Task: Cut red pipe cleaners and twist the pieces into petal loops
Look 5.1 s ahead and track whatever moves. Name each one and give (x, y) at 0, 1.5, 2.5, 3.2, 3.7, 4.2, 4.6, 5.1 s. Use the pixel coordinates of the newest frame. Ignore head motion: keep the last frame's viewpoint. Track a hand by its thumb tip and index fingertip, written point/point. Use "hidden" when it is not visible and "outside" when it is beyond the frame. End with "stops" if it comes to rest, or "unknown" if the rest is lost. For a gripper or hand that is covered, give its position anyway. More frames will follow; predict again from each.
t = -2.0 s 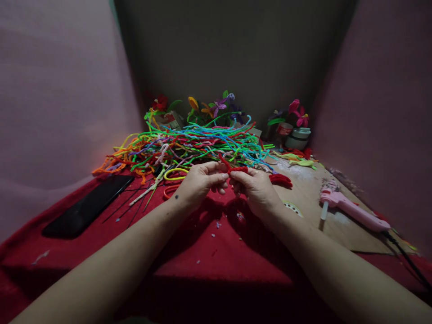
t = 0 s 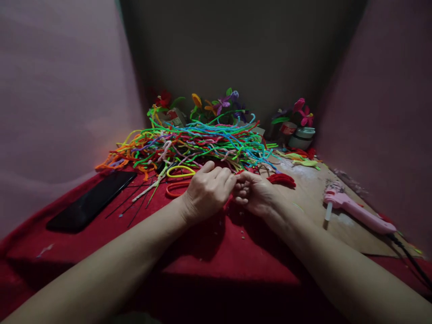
short red pipe cleaner piece: (236, 177) (235, 169) (232, 178) (230, 183) (231, 180) (235, 189) (235, 178) (228, 177)
left hand: (232, 182)/(230, 187) (232, 179)/(232, 186) (233, 174)/(231, 177) (225, 182)/(233, 182) (229, 167)/(227, 176) (236, 171)/(235, 178) (236, 164)/(236, 172) (235, 166)/(233, 170)
right hand: (236, 178)/(244, 183) (235, 173)/(238, 176) (225, 181)/(229, 188) (228, 190)/(234, 193) (224, 183)/(226, 193) (227, 185)/(227, 191) (229, 180)/(232, 188) (232, 172)/(230, 184)

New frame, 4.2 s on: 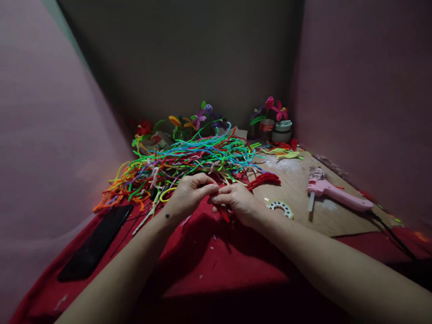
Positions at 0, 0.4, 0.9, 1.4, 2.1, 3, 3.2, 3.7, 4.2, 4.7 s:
short red pipe cleaner piece: (221, 203) (220, 193) (212, 194) (216, 184) (221, 185) (264, 178) (264, 178) hidden hidden hidden
left hand: (218, 186)/(219, 193) (217, 180)/(220, 186) (216, 183)/(216, 185) (220, 187)/(218, 193) (222, 193)/(219, 197) (262, 186)/(257, 186) (260, 183)/(254, 185) (242, 179)/(235, 186) (233, 198)/(225, 205) (201, 169)/(203, 172)
right hand: (213, 202)/(214, 207) (214, 196)/(218, 202) (214, 189)/(216, 200) (218, 183)/(220, 187) (227, 174)/(224, 181) (188, 240)/(205, 238) (190, 234)/(204, 236) (190, 234)/(205, 237) (186, 241)/(201, 248) (194, 232)/(210, 242)

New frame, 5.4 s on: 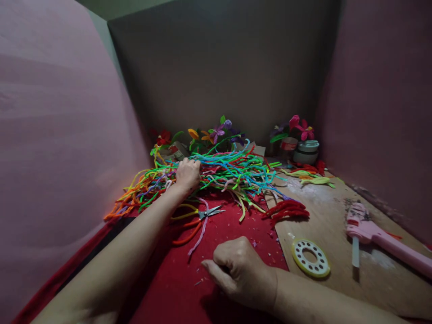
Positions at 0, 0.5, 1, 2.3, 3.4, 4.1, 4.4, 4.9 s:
long red pipe cleaner: (209, 170) (209, 169) (212, 169) (203, 164) (170, 132) (256, 177) (259, 182) (241, 195)
left hand: (199, 170)/(200, 170) (199, 173)/(198, 174) (200, 174)/(199, 174) (184, 165)/(185, 167) (153, 168)/(151, 172) (219, 214)/(219, 220) (212, 219)/(215, 225) (198, 220)/(200, 226)
right hand: (207, 265)/(227, 278) (207, 264)/(226, 278) (207, 264)/(226, 278) (208, 258)/(226, 276) (212, 182)/(204, 179) (240, 180)/(236, 187) (255, 177)/(251, 181) (271, 174)/(267, 174)

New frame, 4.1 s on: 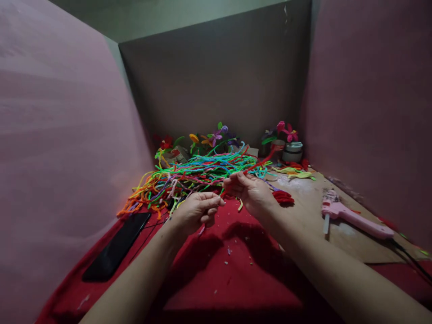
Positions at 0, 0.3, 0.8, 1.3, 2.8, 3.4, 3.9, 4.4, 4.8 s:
long red pipe cleaner: (248, 169) (252, 175) (238, 186) (271, 239) (255, 243) (254, 241) (254, 239) (258, 239) (259, 241)
red and yellow handled scissors: (201, 207) (201, 207) (201, 207) hidden (193, 211) (209, 213) (208, 209) (204, 209) (205, 210)
left hand: (221, 200)/(221, 205) (215, 205)/(217, 211) (203, 207)/(205, 213) (216, 201)/(221, 197) (189, 213)/(192, 204) (202, 219)/(207, 205) (197, 212)/(204, 198) (191, 215)/(202, 199) (197, 216)/(204, 200)
right hand: (237, 172)/(234, 178) (249, 171)/(246, 174) (261, 168)/(258, 168) (229, 199)/(232, 207) (231, 202)/(229, 204) (233, 198)/(233, 203) (233, 198)/(233, 202) (232, 201)/(232, 203) (236, 205)/(233, 203)

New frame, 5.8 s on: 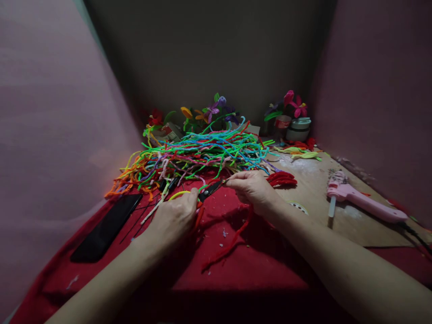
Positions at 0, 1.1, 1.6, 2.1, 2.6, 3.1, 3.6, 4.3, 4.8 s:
long red pipe cleaner: (246, 223) (246, 225) (245, 227) (236, 224) (237, 225) (237, 224) (238, 223) (238, 220) (239, 219)
red and yellow handled scissors: (200, 198) (185, 192) (187, 180) (196, 201) (197, 201) (196, 202) (202, 207) (204, 209) (209, 207)
left hand: (186, 205)/(193, 199) (202, 195)/(197, 190) (209, 180)/(203, 169) (183, 208)/(191, 190) (183, 209)/(191, 193) (180, 212)/(187, 194) (194, 218)/(197, 208) (196, 223)/(201, 210) (206, 216)/(206, 207)
right hand: (225, 184)/(228, 186) (222, 186)/(222, 190) (219, 189)/(220, 193) (228, 180)/(223, 184) (226, 182)/(222, 185) (226, 183)/(221, 186) (226, 181)/(221, 183) (226, 185)/(220, 188) (227, 184)/(222, 189)

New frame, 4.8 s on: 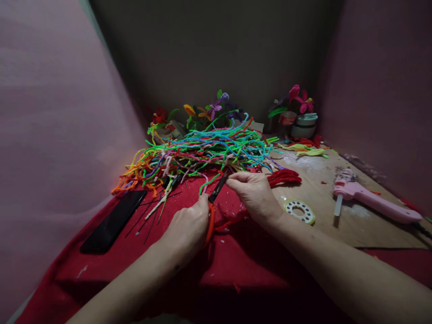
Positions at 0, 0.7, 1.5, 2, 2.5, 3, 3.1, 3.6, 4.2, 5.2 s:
long red pipe cleaner: (240, 216) (244, 230) (255, 229) (255, 228) (253, 229) (249, 206) stops
red and yellow handled scissors: (211, 203) (185, 173) (186, 156) (185, 169) (190, 170) (208, 179) (208, 179) (210, 180) (191, 171) (195, 175)
left hand: (208, 213)/(208, 203) (212, 178)/(203, 165) (204, 165)/(195, 152) (205, 167)/(199, 162) (211, 171)/(208, 164) (202, 185)/(206, 172) (201, 186)/(207, 172) (202, 187)/(207, 173) (208, 176)/(204, 168) (212, 175)/(208, 168)
right hand: (228, 181)/(223, 186) (218, 191)/(218, 197) (218, 192)/(219, 199) (221, 187)/(218, 194) (221, 187)/(221, 190) (237, 168)/(238, 175) (238, 168)/(240, 175) (237, 169)/(237, 174) (236, 171)/(235, 176) (223, 189)/(218, 192)

